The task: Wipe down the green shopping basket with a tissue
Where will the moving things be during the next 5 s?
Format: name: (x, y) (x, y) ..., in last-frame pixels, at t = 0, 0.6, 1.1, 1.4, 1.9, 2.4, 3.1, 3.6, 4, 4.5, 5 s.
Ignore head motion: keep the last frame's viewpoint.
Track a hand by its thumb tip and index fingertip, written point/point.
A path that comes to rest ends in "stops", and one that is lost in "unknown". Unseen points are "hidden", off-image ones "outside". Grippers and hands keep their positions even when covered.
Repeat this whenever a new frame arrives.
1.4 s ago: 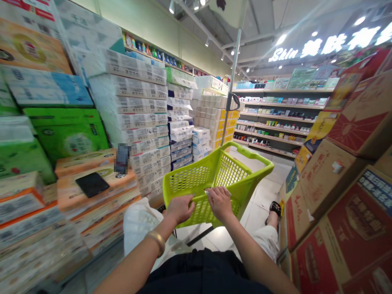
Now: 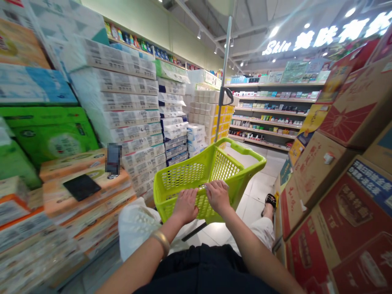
green shopping basket cart: (205, 177) (205, 177) (211, 176) (215, 178) (214, 177) (212, 175) (205, 172) (206, 172) (207, 173) (206, 173) (203, 175)
white tissue: (222, 184) (223, 182) (247, 174) (250, 177) (241, 181) (238, 179) (226, 176) (252, 171) (232, 176) (263, 170) (237, 176)
left hand: (196, 207)/(198, 190) (195, 206)/(197, 190) (207, 211)/(207, 190) (205, 209)/(207, 189) (195, 204)/(199, 187) (193, 199)/(198, 184) (198, 191)/(202, 176) (200, 192)/(202, 177) (204, 190)/(206, 179) (206, 192)/(207, 179) (202, 194)/(203, 182)
right hand: (206, 188)/(203, 186) (208, 186)/(205, 185) (232, 176)/(229, 176) (233, 177)/(230, 177) (222, 180)/(220, 179) (220, 180)/(218, 178) (208, 178)/(206, 176) (231, 169)/(229, 169) (212, 178)/(210, 176) (244, 166)/(242, 165) (217, 178)/(215, 176)

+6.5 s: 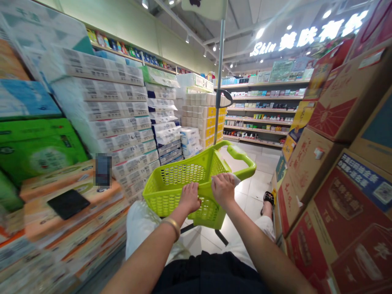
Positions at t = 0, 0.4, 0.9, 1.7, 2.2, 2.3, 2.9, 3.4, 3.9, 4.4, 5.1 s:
white tissue: (235, 179) (238, 177) (248, 176) (257, 174) (253, 174) (260, 170) (235, 181) (251, 175) (249, 175) (239, 179) (255, 176)
right hand: (213, 180)/(212, 180) (218, 180)/(217, 179) (226, 175)/(224, 174) (236, 172)/(233, 170) (232, 175)/(229, 172) (241, 170)/(238, 167) (214, 183)/(211, 181) (230, 174)/(227, 172) (228, 175)/(226, 174) (218, 181)/(215, 179) (233, 174)/(230, 171)

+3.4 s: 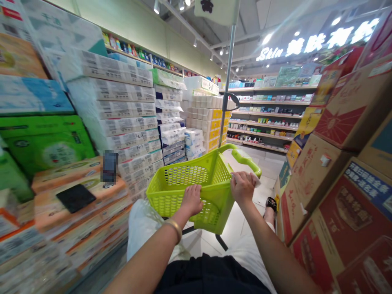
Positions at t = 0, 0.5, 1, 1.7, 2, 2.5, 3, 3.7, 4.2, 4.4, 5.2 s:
white tissue: (254, 179) (252, 179) (241, 182) (258, 180) (235, 186) (261, 179) (237, 184) (233, 186) (261, 179) (233, 186) (239, 185)
right hand: (233, 177)/(230, 175) (231, 178)/(229, 176) (221, 183)/(218, 181) (236, 177)/(233, 174) (213, 188)/(209, 186) (240, 175)/(237, 172) (217, 187)/(213, 184) (212, 188)/(208, 186) (239, 176)/(236, 173) (212, 188)/(208, 186) (218, 184)/(215, 183)

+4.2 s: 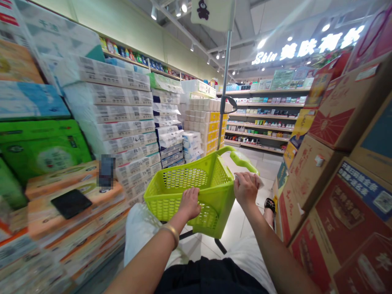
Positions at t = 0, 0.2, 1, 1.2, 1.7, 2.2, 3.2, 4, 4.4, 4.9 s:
green shopping basket cart: (200, 185) (201, 185) (200, 185) (201, 186) (201, 185) (204, 184) (214, 183) (217, 175) (216, 175) (209, 175)
white tissue: (258, 180) (231, 188) (237, 186) (233, 188) (262, 177) (256, 184) (240, 189) (233, 187) (223, 180) (223, 165)
left hand: (197, 205)/(199, 193) (197, 206)/(199, 193) (197, 206)/(200, 194) (197, 206)/(200, 194) (198, 205)/(200, 193) (190, 200)/(193, 184) (195, 200)/(197, 181) (222, 183)/(227, 175) (213, 177)/(218, 178) (200, 169)/(196, 177)
right hand: (237, 178)/(234, 175) (211, 190)/(207, 188) (217, 186)/(213, 185) (210, 191)/(206, 189) (243, 177)/(240, 175) (235, 183)/(231, 179) (239, 190)/(236, 185) (232, 188)/(226, 183) (223, 181)/(218, 178) (223, 163)/(221, 164)

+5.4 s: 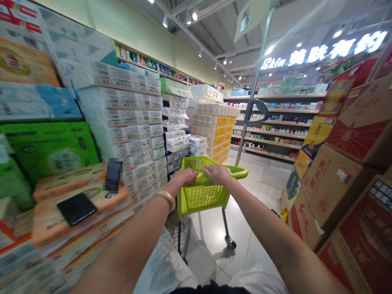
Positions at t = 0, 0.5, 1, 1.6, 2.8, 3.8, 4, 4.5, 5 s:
white tissue: (206, 170) (204, 170) (227, 171) (223, 174) (210, 167) (219, 169) (223, 173) stops
right hand: (204, 169)/(205, 173) (203, 170)/(203, 170) (204, 170)/(204, 173) (199, 177)/(196, 172) (210, 165)/(211, 170) (219, 169)/(218, 165) (201, 172)/(201, 167) (220, 177)/(218, 169) (202, 183)/(197, 173)

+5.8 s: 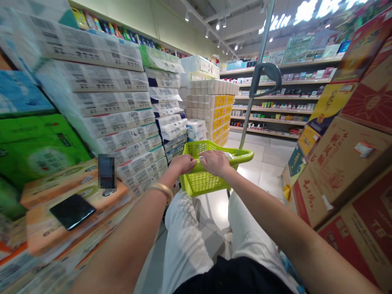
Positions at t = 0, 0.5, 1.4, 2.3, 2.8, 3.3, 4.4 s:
white tissue: (227, 156) (203, 153) hidden (226, 155) (215, 159) (229, 156) (229, 156)
left hand: (195, 161)/(193, 166) (194, 161)/(193, 166) (194, 162)/(193, 165) (196, 161)/(195, 165) (197, 161)/(196, 165) (198, 161)/(196, 164) (191, 148)/(197, 152)

